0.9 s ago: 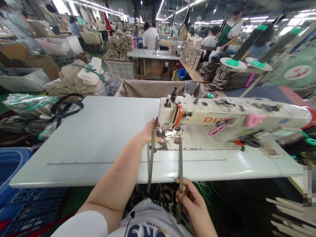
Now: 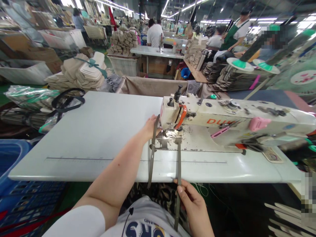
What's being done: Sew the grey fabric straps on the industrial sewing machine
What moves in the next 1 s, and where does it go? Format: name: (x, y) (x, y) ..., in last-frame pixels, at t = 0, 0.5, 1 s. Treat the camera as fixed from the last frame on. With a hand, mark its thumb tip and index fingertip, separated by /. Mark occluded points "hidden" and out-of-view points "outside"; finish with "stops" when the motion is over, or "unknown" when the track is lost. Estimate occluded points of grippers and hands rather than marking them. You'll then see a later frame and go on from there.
grey fabric strap: (179, 154) (167, 153) (166, 151)
right hand: (178, 185)/(174, 181) (171, 181)/(170, 168) (169, 176)/(168, 166)

